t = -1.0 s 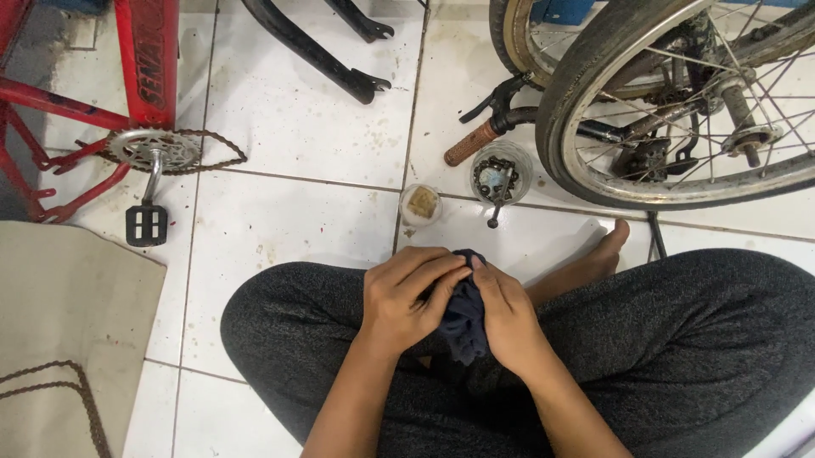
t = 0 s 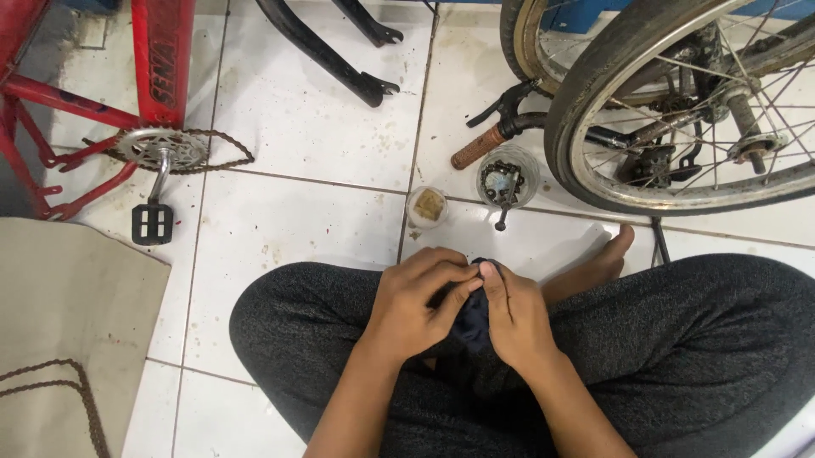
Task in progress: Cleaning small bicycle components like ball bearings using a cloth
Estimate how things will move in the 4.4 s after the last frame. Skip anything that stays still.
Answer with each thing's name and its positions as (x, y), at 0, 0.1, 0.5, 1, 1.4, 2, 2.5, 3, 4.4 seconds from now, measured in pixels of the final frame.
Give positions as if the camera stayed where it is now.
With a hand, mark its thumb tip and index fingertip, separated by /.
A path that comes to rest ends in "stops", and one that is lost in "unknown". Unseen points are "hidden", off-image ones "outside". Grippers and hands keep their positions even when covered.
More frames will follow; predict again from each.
dark navy cloth: (471, 312) (482, 310) (486, 306) (487, 314) (468, 321) (469, 307) (466, 294) (490, 284) (475, 242)
small dark metal bolt: hidden hidden hidden hidden hidden hidden (435, 266) (469, 266) (445, 237)
small metal nut: hidden hidden hidden hidden hidden hidden hidden (511, 273) (501, 231)
left hand: (479, 276)/(480, 271) (489, 289)/(491, 261) (486, 284)/(487, 247) (492, 291)/(483, 259) (466, 268)/(475, 244) (484, 278)/(482, 262) (467, 251)/(470, 251) (494, 259)/(497, 238) (452, 236)/(453, 229)
right hand: (495, 271)/(475, 288) (501, 263)/(478, 276) (513, 269)/(488, 274) (504, 270)/(481, 274) (496, 280)/(471, 301) (500, 266)/(481, 283) (495, 263)/(496, 298) (514, 240)/(503, 228) (487, 247)/(504, 232)

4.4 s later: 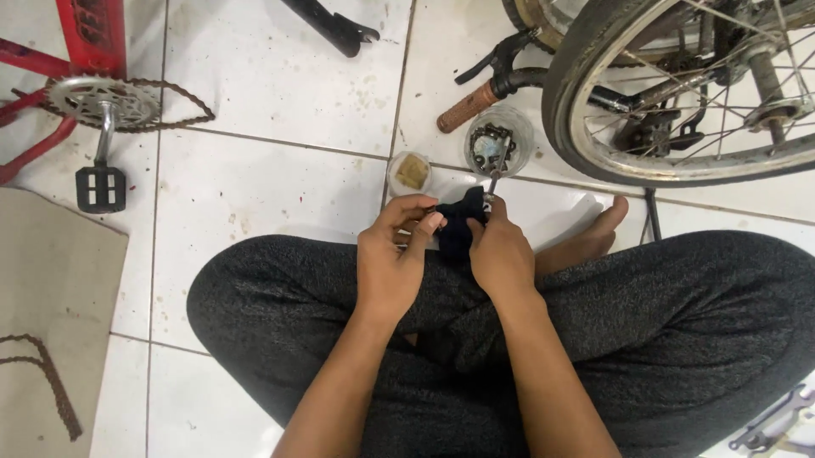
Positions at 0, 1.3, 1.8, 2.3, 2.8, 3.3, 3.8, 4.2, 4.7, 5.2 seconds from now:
dark navy cloth: (460, 223) (478, 207) stops
small dark metal bolt: (427, 214) (429, 220) (411, 203) (425, 217) (432, 218) (430, 216) (448, 219) (440, 221) (434, 219) (455, 193)
small metal nut: (488, 205) hidden (452, 222) (446, 222) (448, 221) (448, 220) (457, 220) (454, 227) (448, 226) (466, 195)
left hand: (435, 213)/(435, 204) (441, 222)/(436, 215) (410, 206)/(406, 195) (429, 215)/(422, 202) (438, 222)/(425, 209) (437, 218)/(424, 207) (443, 223)/(440, 211) (442, 222)/(443, 207) (434, 221)/(432, 203) (459, 200)/(458, 188)
right hand: (473, 222)/(492, 205) (470, 232)/(462, 206) (459, 230)/(485, 198) (462, 230)/(487, 195) (458, 231)/(477, 199) (458, 228)/(454, 209) (475, 219)/(449, 207) (486, 215)/(450, 208) (506, 231)/(442, 230) (522, 196)/(483, 211)

